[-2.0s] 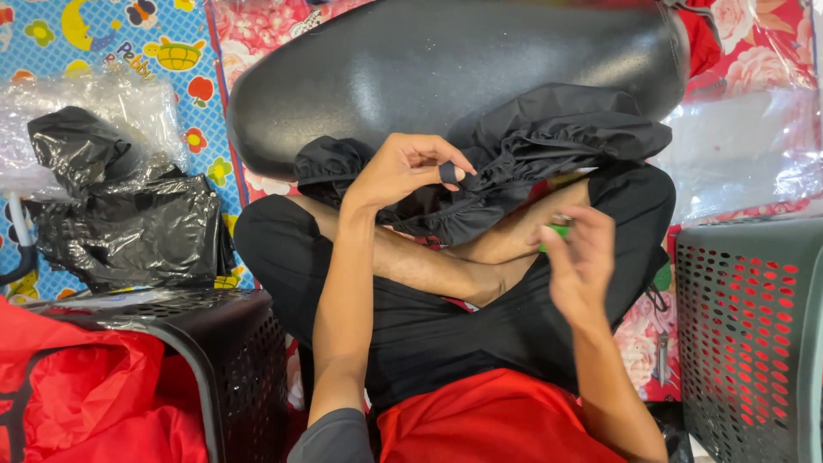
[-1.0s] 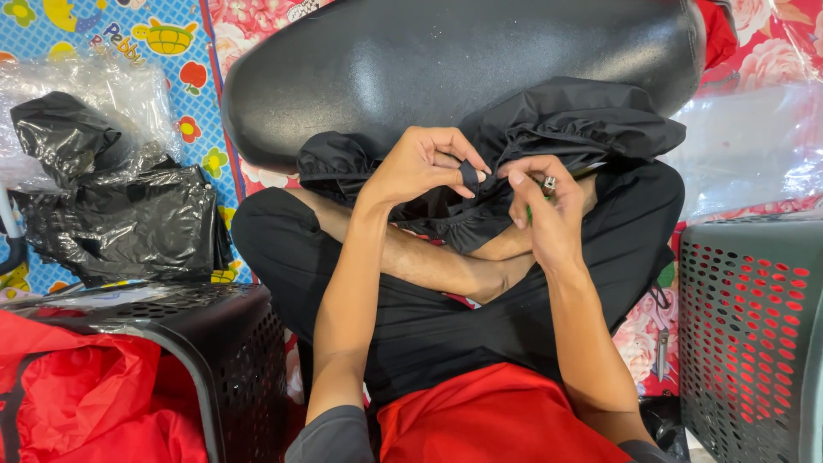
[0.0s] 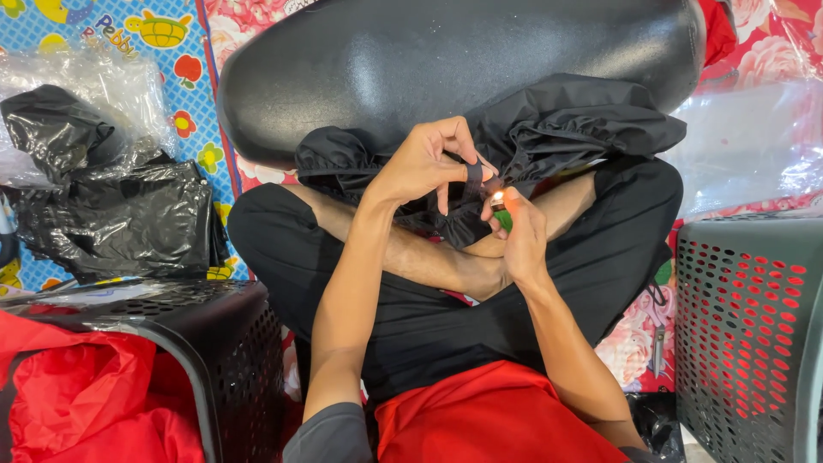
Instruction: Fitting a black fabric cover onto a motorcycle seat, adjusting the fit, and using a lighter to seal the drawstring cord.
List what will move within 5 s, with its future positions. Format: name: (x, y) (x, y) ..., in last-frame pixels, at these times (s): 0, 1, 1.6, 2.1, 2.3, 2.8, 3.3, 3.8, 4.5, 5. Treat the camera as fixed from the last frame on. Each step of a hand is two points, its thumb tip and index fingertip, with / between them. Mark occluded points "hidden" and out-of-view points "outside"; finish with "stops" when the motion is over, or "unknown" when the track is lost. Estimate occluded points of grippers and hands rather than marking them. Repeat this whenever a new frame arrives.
black fabric seat cover: (514, 141) (515, 141) (515, 138) (500, 141) (499, 144) (513, 143) (512, 138) (505, 138) (496, 132) (496, 130)
green lighter: (503, 216) (524, 207) (532, 194) (536, 177) (551, 182) (562, 199) (557, 198) (511, 226) (556, 204) (565, 209)
left hand: (476, 178)/(481, 159) (481, 175)/(467, 157) (483, 171)/(464, 157) (493, 217)/(488, 217) (484, 218)/(487, 221) (491, 147)/(487, 158) (480, 138)/(481, 140) (455, 119)/(457, 113) (489, 205)/(490, 191) (491, 202)/(493, 187)
right hand: (512, 185)/(481, 216) (495, 189)/(505, 204) (514, 165)/(499, 183) (492, 170)/(500, 165) (518, 166)/(525, 163) (554, 172)/(552, 174) (543, 169)/(540, 169) (474, 228)/(466, 211) (509, 199)/(524, 165) (510, 192)/(532, 174)

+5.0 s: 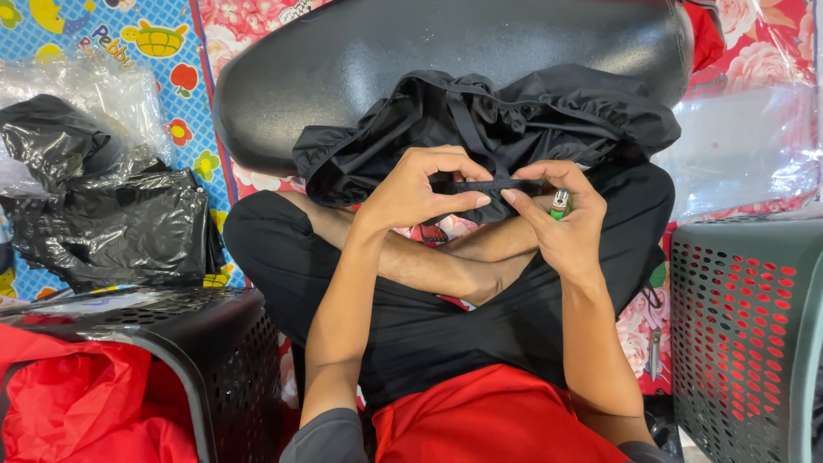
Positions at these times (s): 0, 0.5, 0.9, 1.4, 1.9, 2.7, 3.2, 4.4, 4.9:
black fabric seat cover: (489, 131) (489, 131) (489, 131) (491, 130) (501, 129) (512, 138) stops
green lighter: (558, 208) (560, 208) (560, 208) (551, 207) (537, 221) (538, 231) (542, 232) (531, 198) (526, 194)
left hand: (484, 203)/(486, 187) (478, 166)/(488, 179) (483, 193)/(491, 180) (479, 187)/(500, 169) (485, 178)/(501, 181) (496, 177)/(482, 206) (484, 170)/(471, 202) (480, 167)/(475, 198) (486, 166)/(476, 198)
right hand: (503, 192)/(525, 175) (511, 198)/(532, 175) (511, 198)/(533, 175) (494, 200)/(515, 175) (533, 176)/(515, 186) (524, 188)/(503, 193) (517, 180)/(529, 181) (543, 175)/(519, 203) (542, 168)/(506, 201)

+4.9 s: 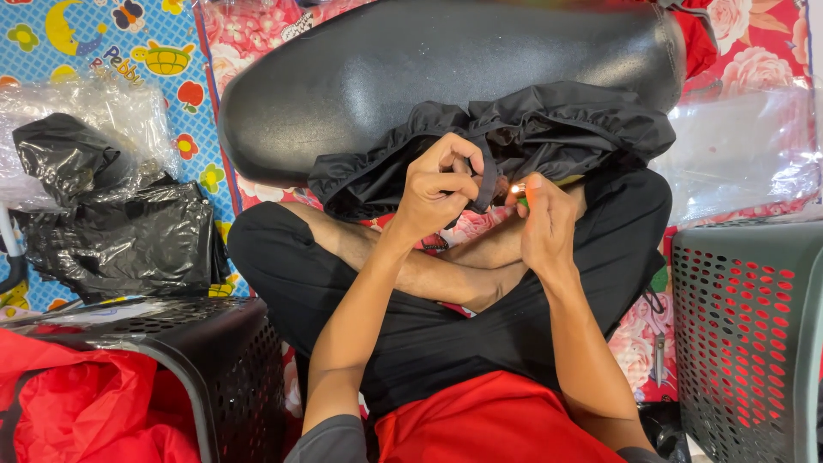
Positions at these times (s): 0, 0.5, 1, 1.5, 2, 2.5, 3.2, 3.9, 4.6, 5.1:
black fabric seat cover: (502, 141) (501, 141) (503, 146) (509, 149) (510, 183) (505, 211) (502, 214) (530, 195) (444, 132) (435, 120)
green lighter: (522, 198) (539, 202) (506, 236) (628, 236) (619, 324) (625, 335) (639, 360) hidden hidden hidden
left hand: (482, 172)/(473, 203) (479, 172)/(471, 201) (477, 169)/(468, 199) (469, 176)/(471, 181) (461, 238)/(456, 233) (447, 255)/(434, 244) (453, 198)/(434, 201) (361, 169)/(352, 202) (374, 166)/(361, 158) (399, 129)/(417, 132)
right hand: (536, 172)/(503, 206) (557, 178)/(514, 198) (475, 234)/(504, 181) (607, 221)/(660, 208) (623, 323)/(629, 305) (588, 224)/(613, 207) (595, 170)/(623, 154) (706, 68)/(679, 63) (554, 78)/(562, 72) (574, 66)/(570, 67)

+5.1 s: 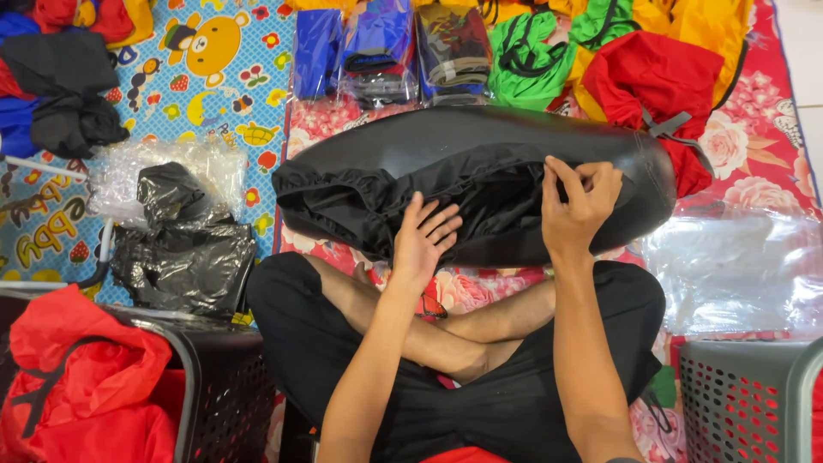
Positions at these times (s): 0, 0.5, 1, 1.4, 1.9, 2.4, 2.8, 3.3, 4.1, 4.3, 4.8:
black fabric seat cover: (444, 190) (434, 180) (437, 169) (444, 168) (443, 171) (447, 167) (441, 144) (504, 148) (506, 213) (506, 212) (490, 212)
left hand: (417, 195)/(437, 202) (374, 170)/(385, 157) (358, 186)/(365, 170) (371, 185)/(377, 171) (380, 186)/(387, 172) (432, 210)/(426, 183) (495, 170)/(495, 149) (518, 152)/(511, 145) (418, 155)/(422, 166) (403, 150)/(403, 166) (427, 180)/(431, 172)
right hand: (554, 158)/(547, 158) (565, 161)/(565, 153) (585, 160)/(592, 145) (590, 166)/(601, 158) (563, 167)/(575, 164) (561, 164)/(576, 154) (551, 164)/(569, 151) (563, 159)/(575, 146) (617, 207)/(615, 214) (625, 195)/(622, 208) (582, 195)/(589, 185)

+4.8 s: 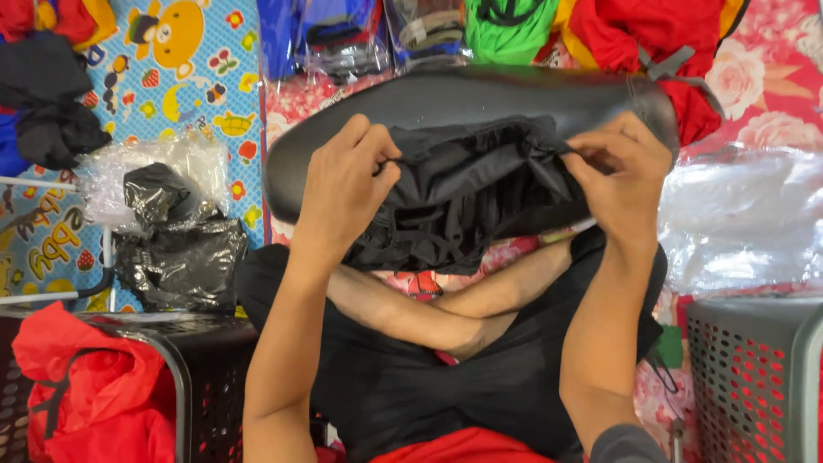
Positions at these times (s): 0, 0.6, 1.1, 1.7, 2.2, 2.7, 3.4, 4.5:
black fabric seat cover: (463, 190) (446, 188) (445, 177) (431, 174) (463, 125) (466, 180) (478, 185) (471, 198)
left hand: (388, 165)/(388, 157) (323, 147)/(341, 176) (384, 179)/(368, 150) (429, 49)/(425, 35) (268, 104)/(267, 87) (303, 142)/(316, 144) (339, 190)/(338, 180) (326, 197)/(325, 225)
right hand: (568, 158)/(573, 145) (590, 151)/(583, 183) (516, 149)/(535, 179) (476, 164)/(501, 158) (607, 69)/(609, 58) (614, 75)/(594, 78) (597, 136)/(605, 110) (573, 178)/(566, 208)

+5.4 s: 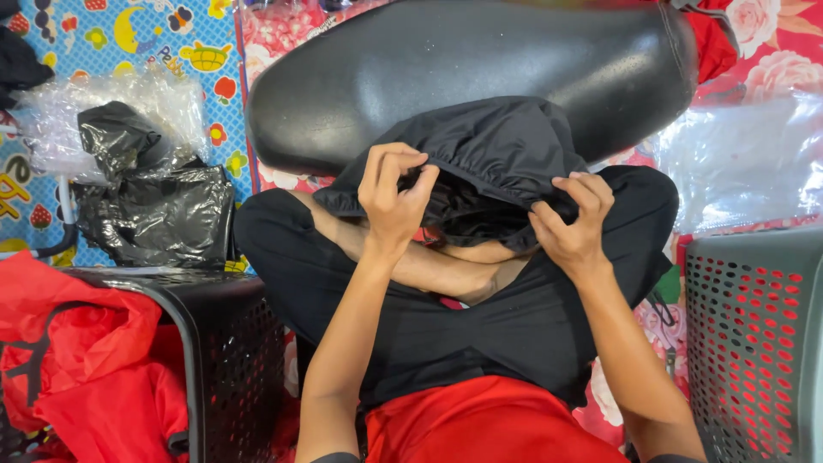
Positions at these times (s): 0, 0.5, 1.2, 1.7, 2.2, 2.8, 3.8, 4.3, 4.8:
black fabric seat cover: (478, 167) (499, 140) (516, 143) (518, 136) (520, 179) (526, 177) (500, 144) (515, 142) (500, 190)
left hand: (415, 154)/(424, 161) (416, 180)/(408, 188) (416, 179)/(399, 196) (418, 172)/(415, 167) (403, 166)/(397, 190) (388, 141)/(401, 146) (350, 183)/(349, 173) (472, 153)/(470, 146) (386, 159)/(381, 187)
right hand: (532, 197)/(539, 206) (566, 189)/(579, 177) (605, 188)/(601, 197) (614, 165)/(627, 153) (654, 168)/(631, 172) (668, 147)/(662, 160) (659, 158)/(666, 144) (643, 156)/(670, 141) (647, 171)/(650, 159)

